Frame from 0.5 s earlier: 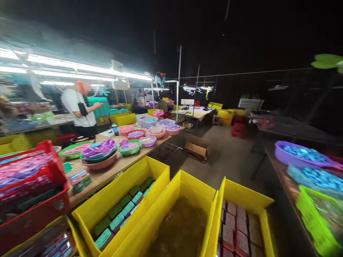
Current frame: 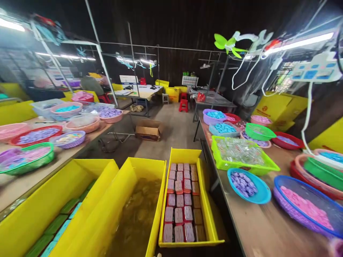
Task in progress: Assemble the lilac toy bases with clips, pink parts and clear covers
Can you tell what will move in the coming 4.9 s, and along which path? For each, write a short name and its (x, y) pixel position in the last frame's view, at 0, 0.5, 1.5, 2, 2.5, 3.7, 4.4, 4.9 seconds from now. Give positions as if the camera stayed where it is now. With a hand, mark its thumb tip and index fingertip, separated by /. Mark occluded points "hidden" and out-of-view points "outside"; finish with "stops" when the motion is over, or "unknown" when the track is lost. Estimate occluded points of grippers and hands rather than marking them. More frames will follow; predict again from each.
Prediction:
lilac and pink toy base: (187, 185) (187, 185) (187, 185) (187, 185) (187, 185) hidden (268, 235) hidden
lilac and pink toy base: (196, 187) (196, 187) (196, 187) (196, 187) (196, 187) (199, 190) outside hidden

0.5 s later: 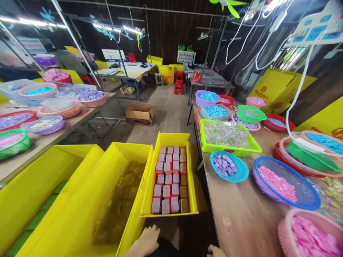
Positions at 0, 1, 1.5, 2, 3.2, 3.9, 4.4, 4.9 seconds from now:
lilac and pink toy base: (176, 166) (176, 166) (176, 166) (176, 166) hidden (235, 209) hidden hidden
lilac and pink toy base: (183, 168) (183, 168) (183, 168) (183, 168) (184, 171) (247, 233) hidden hidden
left hand: (155, 245)/(159, 230) (159, 220)/(161, 213) unknown

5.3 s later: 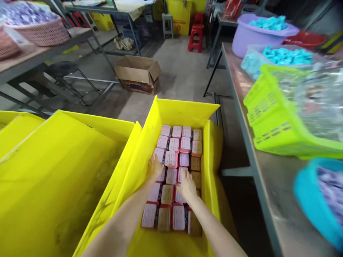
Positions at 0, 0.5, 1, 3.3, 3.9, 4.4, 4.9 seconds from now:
lilac and pink toy base: (159, 155) (161, 153) (170, 164) hidden hidden hidden hidden
lilac and pink toy base: (171, 158) (172, 156) (198, 195) hidden hidden hidden hidden
lilac and pink toy base: (185, 143) (185, 143) (185, 143) (185, 143) (185, 141) (184, 146) (206, 187)
lilac and pink toy base: (197, 147) (197, 147) (197, 147) (197, 147) (196, 144) (197, 150) (264, 250)
left hand: (162, 163)/(156, 154) (163, 159)/(157, 149) (173, 171)/(160, 159) (196, 181)/(201, 170) (190, 147)/(186, 138) (189, 151)/(184, 142) (209, 192)/(221, 161)
right hand: (179, 183)/(181, 168) (168, 161)/(173, 152) (205, 218)/(212, 180) (238, 243)/(241, 219) (191, 149)/(200, 142) (193, 155)/(201, 145) outside

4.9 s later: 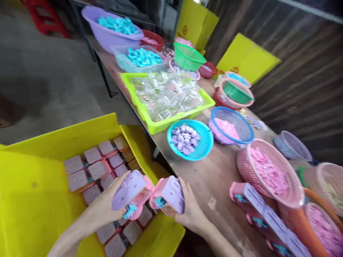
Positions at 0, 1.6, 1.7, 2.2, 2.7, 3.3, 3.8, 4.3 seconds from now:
lilac and pink toy base: (132, 194) hidden hidden hidden (212, 164) stops
lilac and pink toy base: (168, 196) hidden hidden hidden hidden (234, 180) stops
lilac and pink toy base: (78, 180) (78, 180) (78, 180) (80, 184) (96, 176) (271, 242) outside hidden
lilac and pink toy base: (97, 171) (97, 171) (97, 171) (96, 173) (113, 186) outside hidden hidden
left hand: (125, 202)/(126, 173) (89, 191)/(79, 185) (85, 189)/(73, 184) (90, 184)/(76, 182) (105, 181)/(89, 180) (246, 246)/(259, 223) outside (167, 192)/(168, 180)
right hand: (173, 210)/(181, 178) (157, 197)/(155, 182) (136, 197)/(129, 185) (94, 183)/(95, 173) (123, 190)/(125, 173) outside/(289, 251) unknown

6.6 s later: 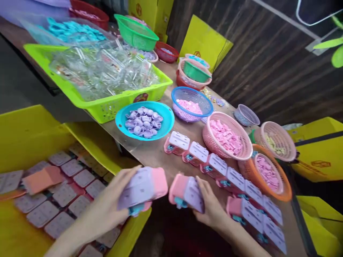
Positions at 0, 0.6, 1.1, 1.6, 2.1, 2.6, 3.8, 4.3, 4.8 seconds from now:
lilac and pink toy base: (142, 188) (216, 187) hidden hidden hidden hidden hidden hidden (217, 177)
lilac and pink toy base: (188, 193) (233, 199) hidden hidden hidden hidden hidden hidden (238, 193)
lilac and pink toy base: (43, 179) (43, 179) (43, 179) (49, 182) (54, 185) (63, 190) (27, 195) (132, 178) (168, 152)
lilac and pink toy base: (10, 183) (10, 183) (10, 183) (10, 183) (10, 183) (10, 183) (60, 185) (167, 164) (190, 164)
left hand: (138, 198)/(138, 169) (210, 194)/(217, 173) (39, 196)/(23, 190) unknown
right hand: (196, 208)/(196, 177) (230, 205)/(227, 186) unknown

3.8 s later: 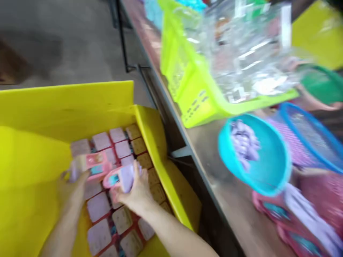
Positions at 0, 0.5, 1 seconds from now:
lilac and pink toy base: (90, 166) outside (279, 214)
lilac and pink toy base: (121, 178) outside outside
left hand: (91, 166)/(70, 166) outside/(264, 243) (299, 238)/(332, 230)
right hand: (116, 196)/(137, 163) outside outside

